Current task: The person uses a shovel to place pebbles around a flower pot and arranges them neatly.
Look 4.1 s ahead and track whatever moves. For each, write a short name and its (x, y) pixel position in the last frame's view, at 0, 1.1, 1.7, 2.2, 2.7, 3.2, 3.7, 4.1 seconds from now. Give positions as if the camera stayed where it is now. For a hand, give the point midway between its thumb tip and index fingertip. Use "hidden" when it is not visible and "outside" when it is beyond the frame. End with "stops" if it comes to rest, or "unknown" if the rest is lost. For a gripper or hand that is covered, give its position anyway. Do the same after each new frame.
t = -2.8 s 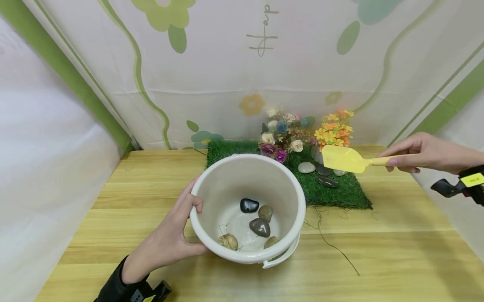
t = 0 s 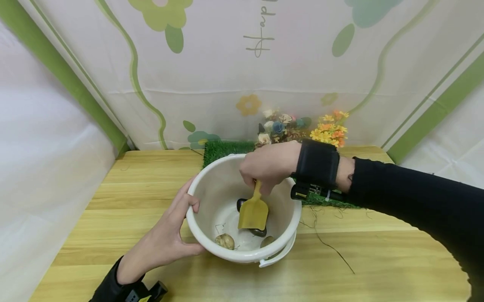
yellow plastic shovel: (254, 208) (257, 225) (252, 228) (248, 221) (247, 229) (247, 229) (246, 225) (245, 222)
tan oval pebble: (268, 242) hidden hidden hidden hidden hidden (243, 248) (241, 246)
right hand: (265, 184) (259, 195) (258, 210) (255, 199) (254, 207) (253, 212) (252, 207) (253, 202)

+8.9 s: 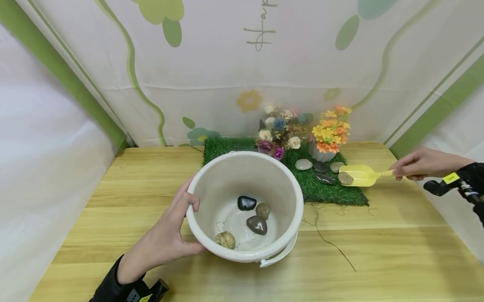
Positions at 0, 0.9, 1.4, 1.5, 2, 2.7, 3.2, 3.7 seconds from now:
yellow plastic shovel: (368, 175) (373, 178) (379, 177) (381, 176) (380, 168) (330, 179) (309, 190) (307, 191)
right hand: (399, 172) (405, 175) (410, 173) (413, 173) (415, 168) (355, 192) (319, 208) (309, 213)

